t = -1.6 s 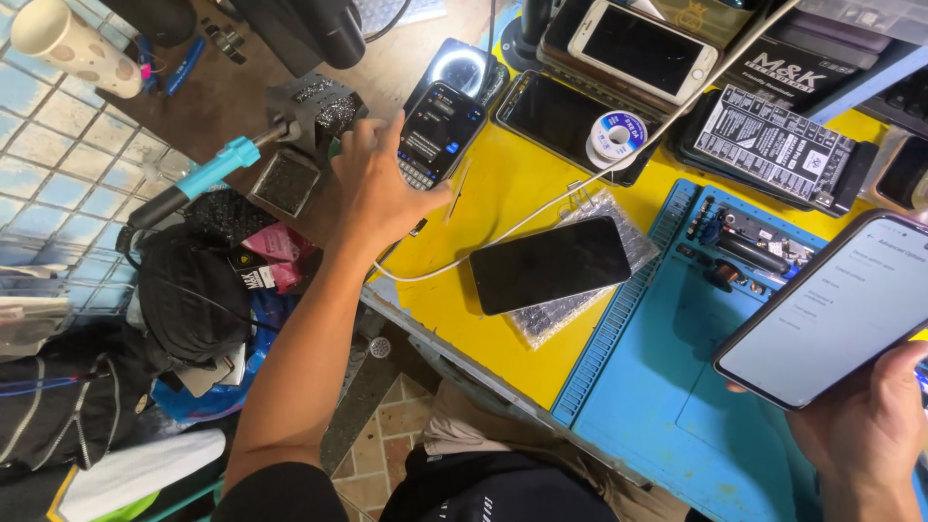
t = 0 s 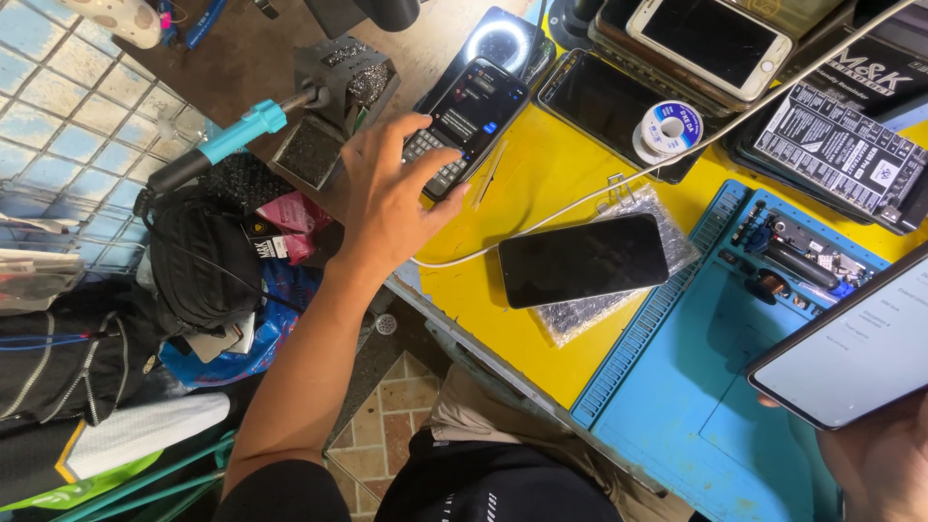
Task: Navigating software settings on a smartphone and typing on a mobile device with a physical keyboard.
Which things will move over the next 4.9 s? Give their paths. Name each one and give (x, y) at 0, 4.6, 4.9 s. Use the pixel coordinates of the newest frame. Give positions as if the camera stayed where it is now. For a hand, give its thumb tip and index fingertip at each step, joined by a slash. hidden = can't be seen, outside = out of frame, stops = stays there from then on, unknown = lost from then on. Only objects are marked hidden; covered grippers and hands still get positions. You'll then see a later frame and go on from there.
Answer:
left hand: (465, 185)/(453, 159) (479, 180)/(436, 101) (471, 181)/(460, 143)

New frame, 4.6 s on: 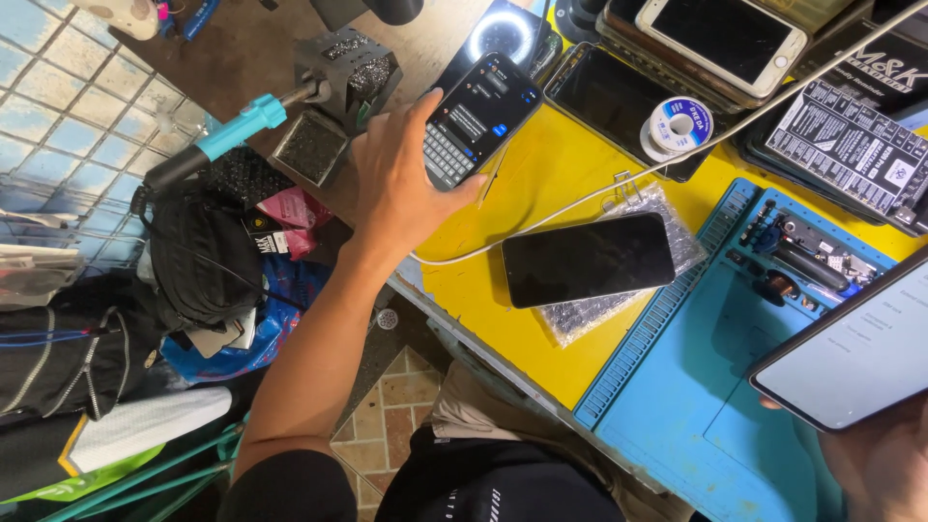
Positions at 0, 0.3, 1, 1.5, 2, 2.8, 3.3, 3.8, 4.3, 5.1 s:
maroon-cased smartphone with light settings screen: hidden (865, 340) hidden hidden hidden (841, 313) (902, 348) (896, 348) (899, 348) (864, 346)
left hand: (482, 178)/(438, 97) (474, 179)/(463, 141) (483, 172)/(469, 140) (900, 257)/(923, 205) (857, 279)/(889, 280) (806, 268)/(803, 294) (862, 295)/(851, 330) (851, 295)/(838, 329) (859, 296)/(838, 334) (850, 279)/(843, 288)

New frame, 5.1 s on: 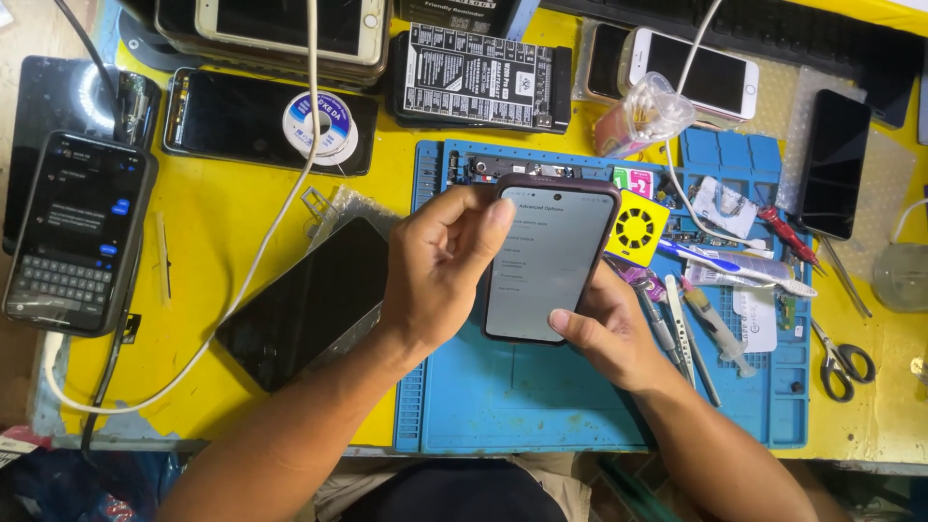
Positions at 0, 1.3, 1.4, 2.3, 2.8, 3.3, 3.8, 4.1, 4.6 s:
maroon-cased smartphone with light settings screen: (547, 261) (566, 251) (566, 251) (567, 254) (562, 255) (562, 253) (566, 259) (565, 260) (558, 254)
left hand: (503, 210)/(514, 213) (508, 218)/(531, 238) (508, 218)/(532, 238) (507, 218)/(526, 238) (507, 217)/(528, 235) (512, 217)/(535, 236) (511, 225)/(530, 245) (511, 222)/(529, 244) (505, 213)/(517, 244)
right hand: (541, 315)/(534, 280) (586, 285)/(553, 254) (576, 292)/(552, 257) (586, 286)/(551, 256) (575, 318)/(548, 256) (602, 278)/(551, 245) (566, 327)/(551, 273) (589, 289)/(552, 260) (572, 295)/(545, 254)

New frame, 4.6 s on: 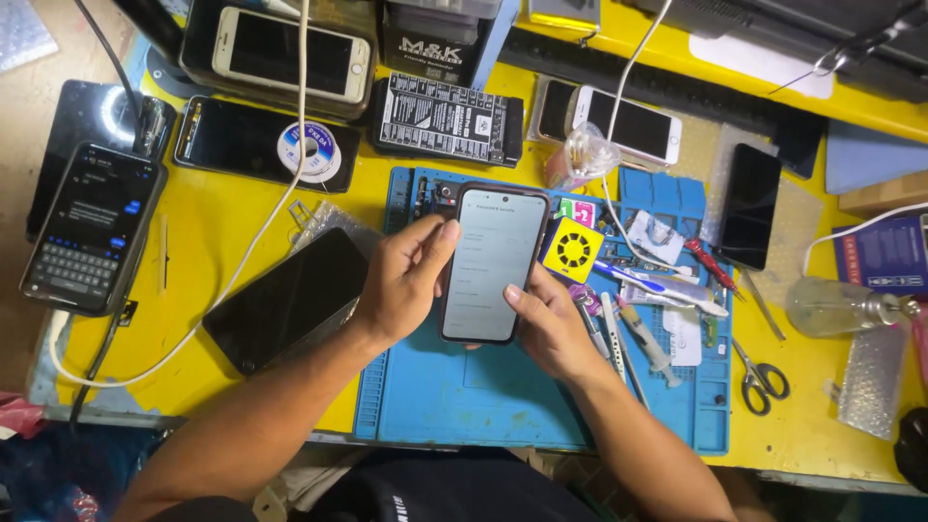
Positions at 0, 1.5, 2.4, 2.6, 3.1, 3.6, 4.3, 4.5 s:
left hand: (453, 227)/(464, 255) (443, 223)/(470, 229) stops
right hand: (498, 294)/(481, 261) (543, 273)/(477, 265) (497, 313)/(485, 268) (495, 314)/(485, 269) (504, 287)/(484, 263) (495, 306)/(486, 268) (505, 293)/(486, 264) (507, 287)/(483, 263)

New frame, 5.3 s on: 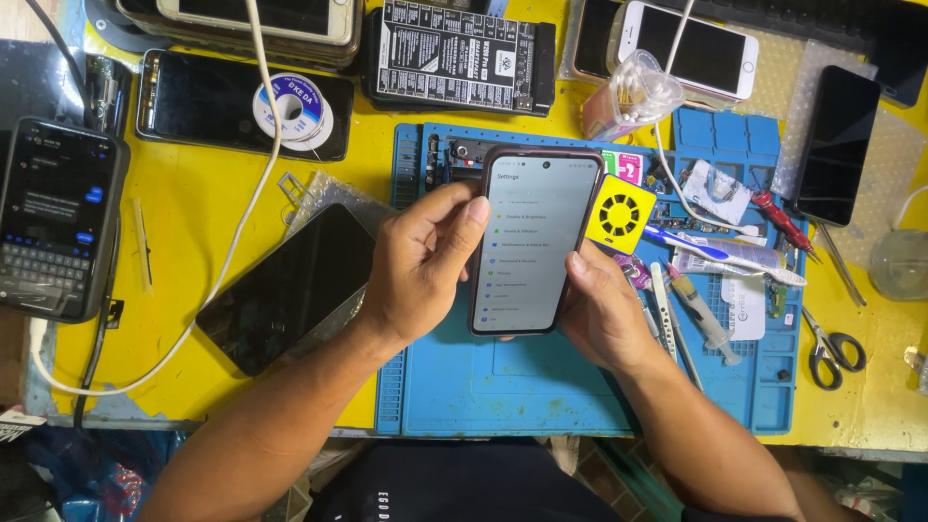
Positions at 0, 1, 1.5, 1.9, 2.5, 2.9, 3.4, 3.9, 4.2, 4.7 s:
left hand: (484, 210)/(502, 200) (478, 209)/(502, 209) (478, 212)/(499, 219) (477, 211)/(499, 215) (472, 206)/(494, 217) (467, 201)/(490, 212) (467, 200)/(488, 212) (467, 199)/(487, 213) (470, 199)/(489, 210) (472, 199)/(492, 207)
right hand: (572, 260)/(514, 235) (543, 294)/(517, 256) (539, 296)/(520, 258) (537, 296)/(516, 260) (563, 273)/(513, 252) (586, 229)/(501, 261) (581, 233)/(496, 257) (588, 238)/(508, 241) (542, 283)/(505, 255) (551, 271)/(503, 251)

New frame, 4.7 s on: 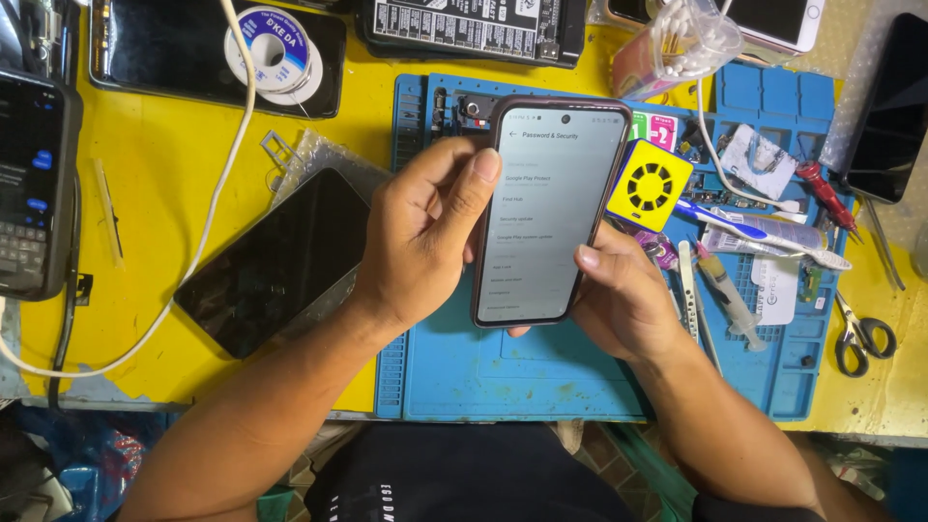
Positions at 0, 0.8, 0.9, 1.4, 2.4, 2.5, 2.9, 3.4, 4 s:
maroon-cased smartphone with light settings screen: (548, 213) (545, 212) (546, 211) (528, 229) (531, 233) (536, 232) stops
left hand: (487, 166)/(508, 176) (485, 165)/(508, 177) (483, 165)/(506, 175) (485, 160)/(500, 145) (466, 173)/(495, 188) (469, 173)/(498, 184) (474, 174)/(504, 172) stops
right hand: (578, 254)/(520, 228) (582, 249)/(520, 223) (588, 250)/(520, 222) (575, 267)/(512, 242) (526, 295)/(515, 252) (546, 274)/(523, 251) (556, 271)/(516, 255) (542, 288)/(516, 257) (529, 309)/(517, 265)

